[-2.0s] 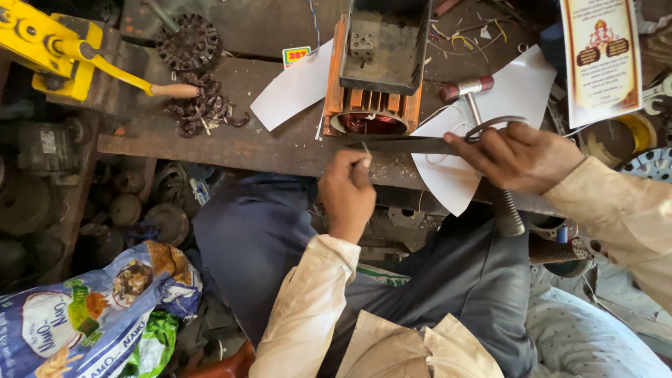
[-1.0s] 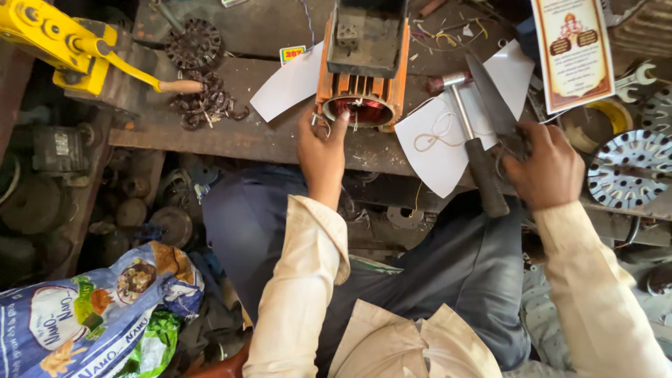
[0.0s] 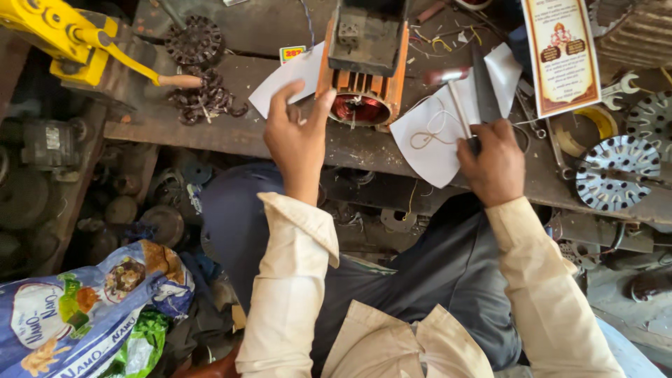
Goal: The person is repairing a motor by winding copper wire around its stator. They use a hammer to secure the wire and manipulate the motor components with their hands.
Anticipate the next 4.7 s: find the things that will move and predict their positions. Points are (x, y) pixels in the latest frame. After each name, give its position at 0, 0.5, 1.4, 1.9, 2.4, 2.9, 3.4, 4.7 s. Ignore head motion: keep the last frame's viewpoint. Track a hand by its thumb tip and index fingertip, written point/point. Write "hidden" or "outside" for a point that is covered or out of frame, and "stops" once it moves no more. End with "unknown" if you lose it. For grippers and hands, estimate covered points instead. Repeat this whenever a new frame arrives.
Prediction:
orange motor housing with copper windings: (363, 63) (369, 52) (374, 22) (373, 14) (372, 15) (374, 11) (373, 17) (367, 26)
red-headed hammer with black grip: (465, 124) (411, 172) (372, 80) (367, 79) (360, 85) (367, 96) (372, 110) (406, 137)
left hand: (332, 97)/(304, 90) (379, 64)/(352, 18) outside outside outside outside outside outside
right hand: (460, 143)/(472, 130) (417, 209)/(420, 177) (373, 131)/(380, 99) (360, 126)/(376, 92) (353, 132)/(370, 100) (365, 137)/(378, 100) (375, 155)/(375, 113) (411, 177)/(412, 142)

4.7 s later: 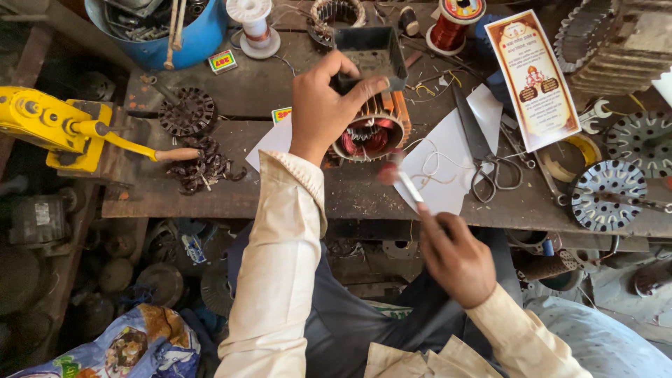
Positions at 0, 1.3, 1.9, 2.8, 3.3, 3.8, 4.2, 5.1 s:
orange motor housing with copper windings: (370, 103) (364, 123) (364, 123) (360, 117) (367, 113) (365, 116) (363, 117) (366, 122)
red-headed hammer with black grip: (414, 193) (455, 191) stops
length of white string: (433, 164) (385, 303) (450, 273) (448, 278) (446, 275) (451, 273) (456, 275) (452, 289)
left hand: (385, 81)/(353, 81) (198, 303)/(244, 278) (346, 185)/(306, 160) (314, 122)/(311, 99) (313, 121)/(316, 119) (321, 122)/(338, 130) (321, 129)/(337, 125) (337, 146)/(335, 126)
right hand: (425, 233)/(423, 202) (539, 317)/(531, 300) (461, 320)/(459, 308) (459, 310)/(459, 304) (457, 308)/(458, 303) (453, 304)/(456, 300) (452, 303)/(455, 300) (450, 322)/(450, 312)

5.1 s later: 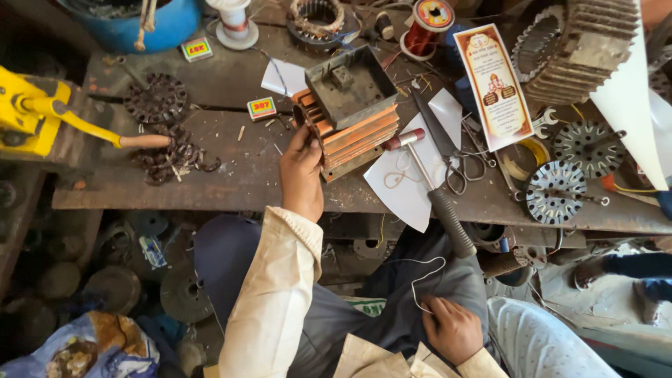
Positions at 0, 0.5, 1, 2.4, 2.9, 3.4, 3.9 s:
orange motor housing with copper windings: (350, 110) (351, 108) (355, 104) (275, 132) (304, 143) (281, 115) (307, 109)
length of white string: (424, 277) (417, 277) (419, 275) (414, 267) (417, 257) (417, 251) (419, 260)
left hand: (317, 136)/(315, 116) (317, 132)/(300, 113) (316, 133)/(311, 123) (203, 153)/(224, 132) (249, 155)/(261, 143) (217, 69)/(239, 77) (254, 106)/(250, 93)
right hand: (425, 306)/(425, 297) (417, 313)/(415, 300) (418, 310)/(415, 297) (419, 303)/(420, 294) (427, 291)/(427, 284) (427, 283)/(426, 276) (425, 285)/(425, 281)

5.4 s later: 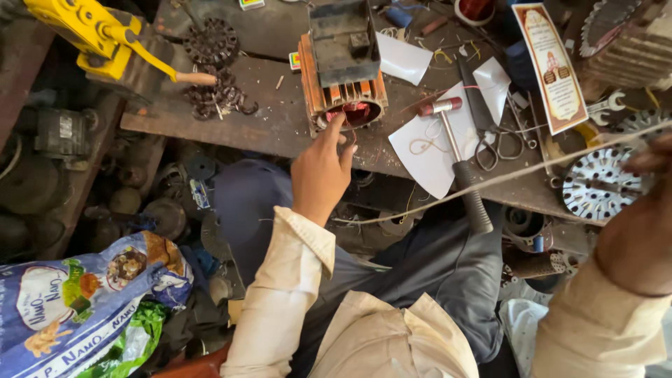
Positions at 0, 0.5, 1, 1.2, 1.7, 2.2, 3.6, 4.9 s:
length of white string: (504, 176) (603, 80) (420, 91) (425, 90) (454, 77) stops
left hand: (352, 147)/(342, 119) (371, 161)/(365, 145) (263, 236)/(251, 246) (162, 237)/(165, 254) (357, 141)/(340, 123) (343, 139)/(342, 124) (343, 141)/(350, 130) (340, 136)/(339, 124)
right hand: (590, 140)/(601, 143) outside (428, 96)/(427, 86) (429, 121)/(429, 110) (423, 143)/(429, 132) (366, 142)/(364, 143) (353, 152)/(354, 134) (372, 139)/(368, 137)

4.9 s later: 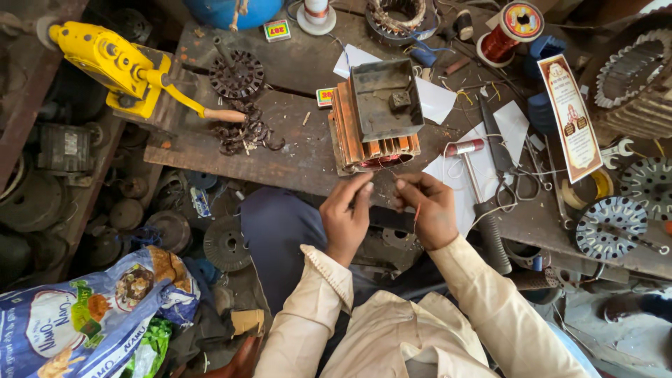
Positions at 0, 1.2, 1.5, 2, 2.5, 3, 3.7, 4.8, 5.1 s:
right hand: (398, 185)/(393, 180) (382, 191)/(376, 179) (383, 184)/(382, 174) (377, 189)/(371, 174) (384, 182)/(377, 173) (389, 188)/(380, 178) (380, 191)/(377, 181) (388, 184)/(387, 173) (390, 183)/(387, 179)

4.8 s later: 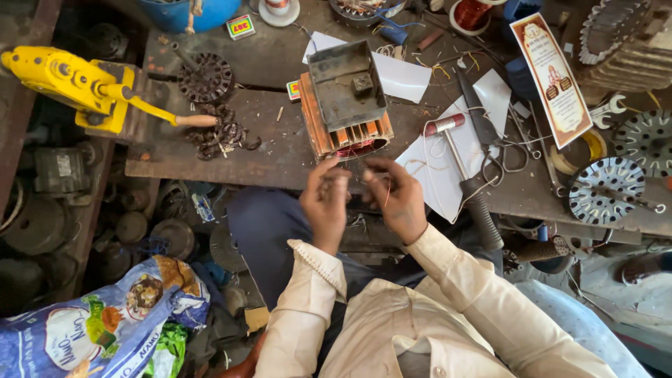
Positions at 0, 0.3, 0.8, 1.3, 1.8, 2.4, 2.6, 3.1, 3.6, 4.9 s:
left hand: (344, 176)/(338, 161) (337, 178)/(333, 165) (344, 185)/(345, 169) (348, 189)/(346, 184) (378, 221)/(377, 216) (321, 193)/(317, 187) (323, 180)/(331, 172) (346, 210)/(353, 208) (336, 215)/(339, 208) (150, 297)/(137, 298)
right hand: (366, 176)/(364, 164) (368, 175)/(365, 170) (364, 184)/(362, 175) (358, 191)/(353, 182) (370, 184)/(373, 177) (378, 178)/(368, 179) (380, 184)/(369, 185) (388, 191)/(376, 191) (494, 142)/(492, 140) (504, 175)/(503, 133)

